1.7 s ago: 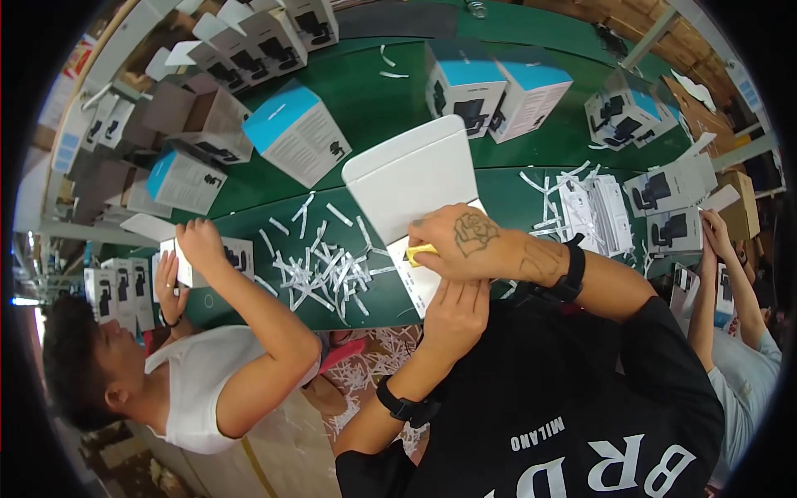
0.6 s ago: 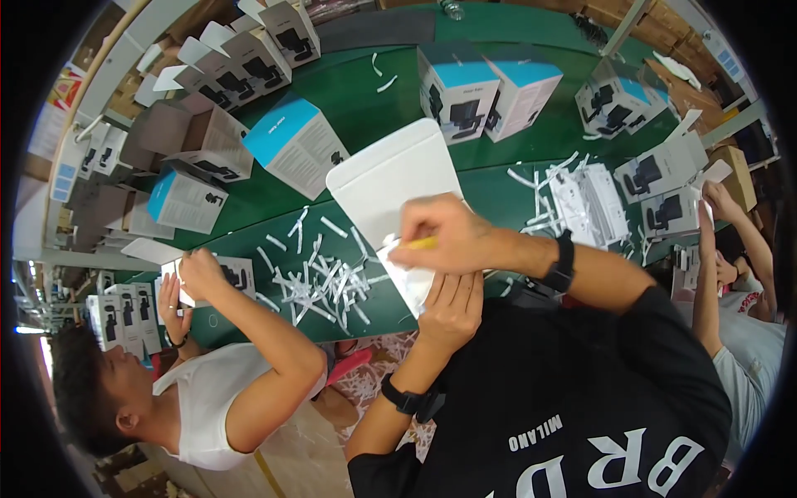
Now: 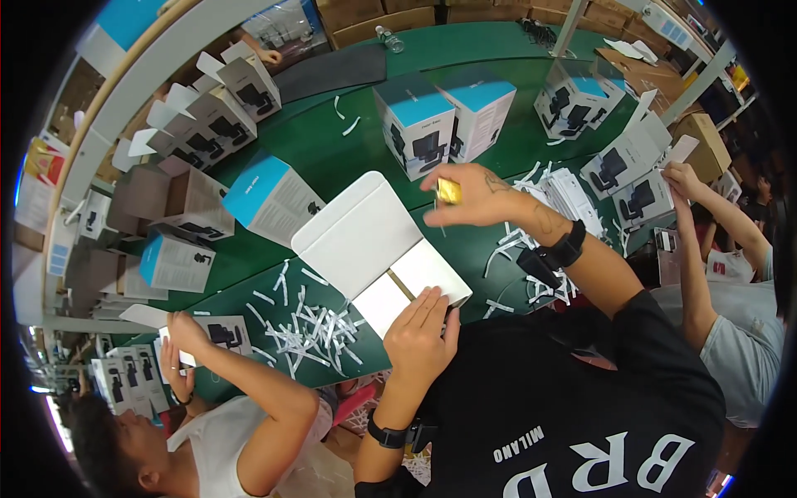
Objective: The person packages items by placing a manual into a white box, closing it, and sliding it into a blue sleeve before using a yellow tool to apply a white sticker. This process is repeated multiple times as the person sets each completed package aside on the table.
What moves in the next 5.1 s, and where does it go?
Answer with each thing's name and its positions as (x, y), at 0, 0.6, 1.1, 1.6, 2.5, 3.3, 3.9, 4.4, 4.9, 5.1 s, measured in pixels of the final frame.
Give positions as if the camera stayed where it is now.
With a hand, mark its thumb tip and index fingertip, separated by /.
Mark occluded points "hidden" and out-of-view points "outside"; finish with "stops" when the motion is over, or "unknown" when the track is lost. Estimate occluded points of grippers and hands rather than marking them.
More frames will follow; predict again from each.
white product box with blue lid: (392, 274) (402, 291) (400, 295) (397, 293) (405, 279) (419, 274) (409, 290) (411, 285) (406, 292) (406, 293)
small yellow tool: (448, 192) (480, 252) (483, 265) (474, 268) (482, 258) (483, 236) (474, 263) (475, 263) (475, 288) (480, 302)
white adhesive backing strip: hidden (412, 310) (416, 304) (414, 297) (422, 299) (455, 192) stops
left hand: (450, 314)/(446, 300) (420, 305)/(423, 285) (438, 293)/(441, 270) (436, 287)/(443, 263) (445, 295)/(445, 277) (446, 292)/(437, 274) (433, 313)/(408, 287) (403, 343)/(367, 323) (410, 338)/(398, 311) (414, 344)/(401, 309)
right hand: (427, 220)/(429, 192) (475, 250)/(471, 247) (485, 277)/(474, 246) (472, 273)/(468, 253) (463, 265)/(476, 248) (466, 282)/(447, 225) (459, 307)/(436, 259) (451, 296)/(446, 259) (456, 306)/(450, 284) (465, 309)/(452, 289)

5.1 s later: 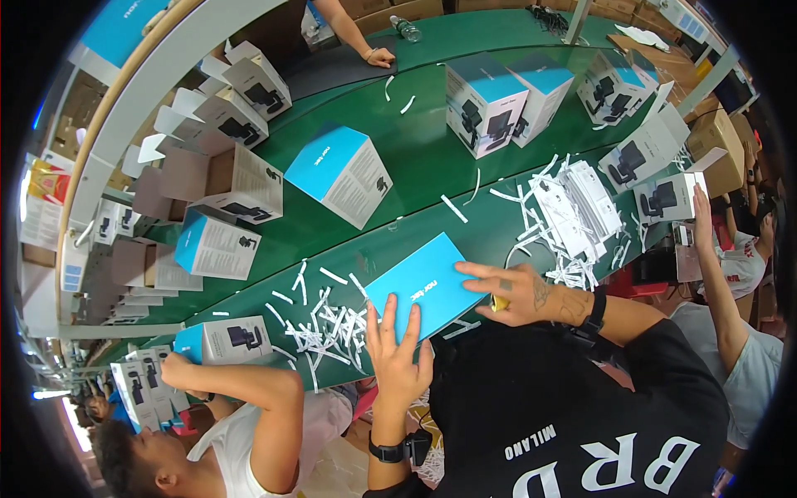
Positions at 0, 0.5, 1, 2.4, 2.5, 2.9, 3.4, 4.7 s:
white product box with blue lid: (423, 288) (430, 277) (453, 266) (502, 112) stops
white product box with blue lid: (238, 186) (238, 186) (238, 186) (207, 177) (266, 143) (282, 143) (336, 182) (462, 283)
small yellow tool: (499, 301) (488, 316) (484, 291) (557, 210) (557, 215) (559, 235) (568, 225) hidden
white paper manual: hidden hidden hidden (545, 185) (556, 201) (563, 206) (561, 196) (583, 160)
left hand: (433, 343)/(420, 310) (464, 313)/(450, 265) (415, 325)/(415, 259) (255, 163)/(240, 152) (282, 169)/(271, 163) (291, 144)/(282, 144) (301, 226)/(291, 220) (429, 343)/(407, 322)
right hand: (484, 308)/(471, 290) (482, 305)/(465, 297) (469, 302)/(461, 287) (552, 209)/(559, 199) (564, 222)/(573, 213) (559, 246)/(561, 231) (560, 231)/(577, 204) (605, 177)/(608, 179)

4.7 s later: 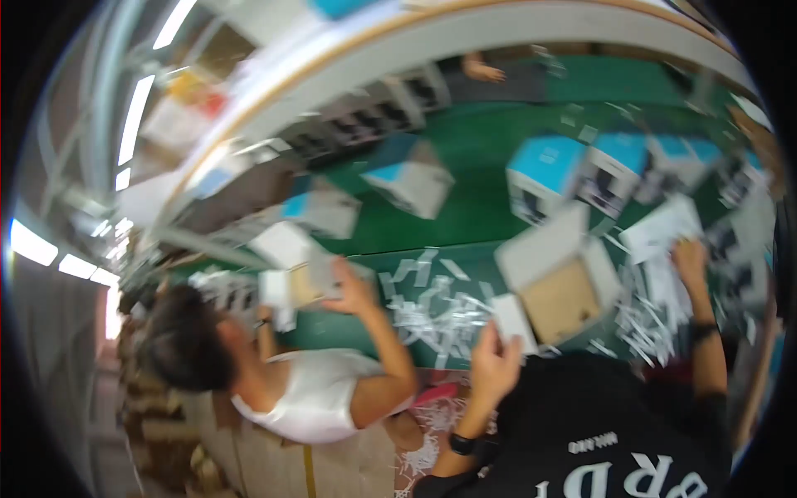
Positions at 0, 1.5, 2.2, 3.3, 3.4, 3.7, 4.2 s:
white product box with blue lid: (560, 289) (539, 269) (533, 273) (528, 276) stops
small yellow tool: hidden (575, 284) (578, 277) (609, 269) (601, 273) (526, 292) (508, 300)
left hand: (515, 337)/(501, 317) (552, 318)/(541, 280) (551, 329)/(544, 294) (548, 333)/(546, 298) (547, 333)/(545, 300) (548, 332)/(550, 316) (545, 334)/(551, 321)
right hand: (675, 247)/(676, 249) (555, 300)/(567, 279) (580, 278)/(578, 283) (603, 296)/(612, 284) (598, 292)/(607, 281) (532, 297)/(532, 287) (513, 303)/(514, 291)

